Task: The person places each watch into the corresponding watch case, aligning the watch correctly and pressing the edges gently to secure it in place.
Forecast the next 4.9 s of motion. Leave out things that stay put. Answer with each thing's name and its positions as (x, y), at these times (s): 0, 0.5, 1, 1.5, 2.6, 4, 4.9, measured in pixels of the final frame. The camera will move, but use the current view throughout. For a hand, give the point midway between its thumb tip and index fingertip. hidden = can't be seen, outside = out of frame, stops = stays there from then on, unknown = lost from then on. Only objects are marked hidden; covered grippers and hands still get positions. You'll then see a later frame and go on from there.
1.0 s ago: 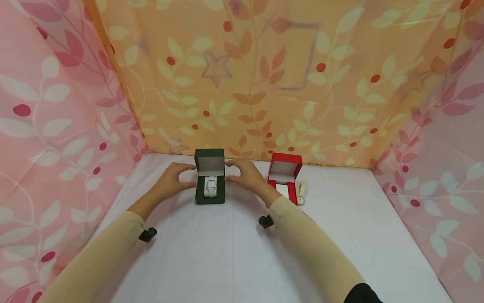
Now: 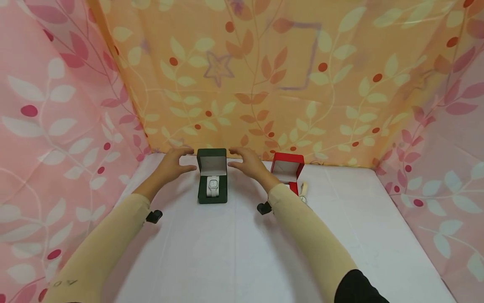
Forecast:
left hand: (193, 160) (196, 157) (197, 156) (197, 159) (196, 164) (198, 169) (198, 176)
right hand: (227, 156) (224, 154) (223, 155) (224, 158) (223, 164) (222, 169) (222, 175)

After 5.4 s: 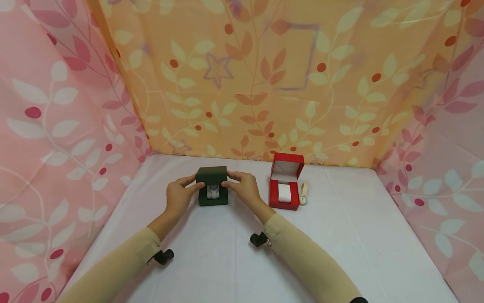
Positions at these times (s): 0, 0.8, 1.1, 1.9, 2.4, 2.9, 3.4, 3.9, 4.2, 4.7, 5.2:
left hand: (199, 179) (199, 182) (199, 183) (199, 184) (199, 186) (199, 186) (199, 188) (199, 190) (199, 190) (199, 190) (200, 186)
right hand: (222, 177) (223, 180) (223, 180) (223, 182) (223, 184) (223, 185) (223, 186) (223, 189) (223, 189) (224, 190) (230, 192)

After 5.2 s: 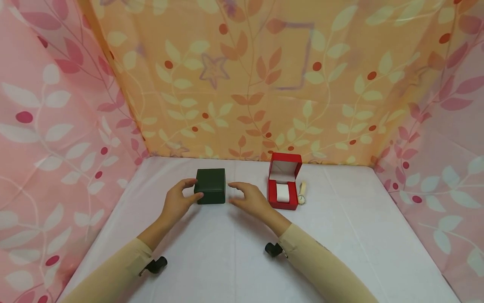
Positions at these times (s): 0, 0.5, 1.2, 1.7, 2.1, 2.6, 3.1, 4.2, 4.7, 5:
left hand: (198, 188) (213, 191) (237, 198) (249, 195) (258, 192) (264, 191) (272, 190) (280, 192) stops
right hand: (228, 193) (238, 194) (261, 194) (278, 192) (285, 192) (298, 190) (307, 188) (307, 195) (305, 199) (304, 199)

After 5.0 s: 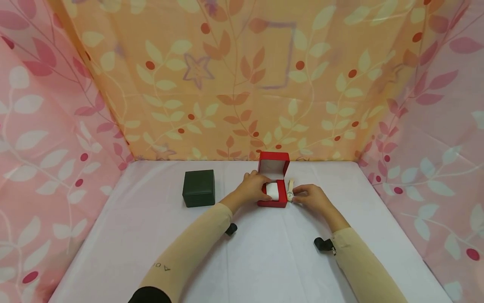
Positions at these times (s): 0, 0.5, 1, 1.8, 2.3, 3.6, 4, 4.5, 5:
white watch cushion: (272, 191) (273, 190) (274, 188) (274, 184) (272, 185) (263, 189) (262, 188) (261, 184) (258, 181)
cream-strap gold watch: (290, 194) (290, 194) (291, 193) (293, 191) (293, 189) (272, 184) (269, 184) (268, 182) (265, 180)
left hand: (271, 192) (272, 191) (273, 189) (273, 186) (271, 186) (262, 189) (261, 188) (259, 185) (257, 183)
right hand: (293, 197) (292, 196) (293, 194) (296, 191) (295, 188) (274, 182) (271, 181) (271, 182) (269, 186)

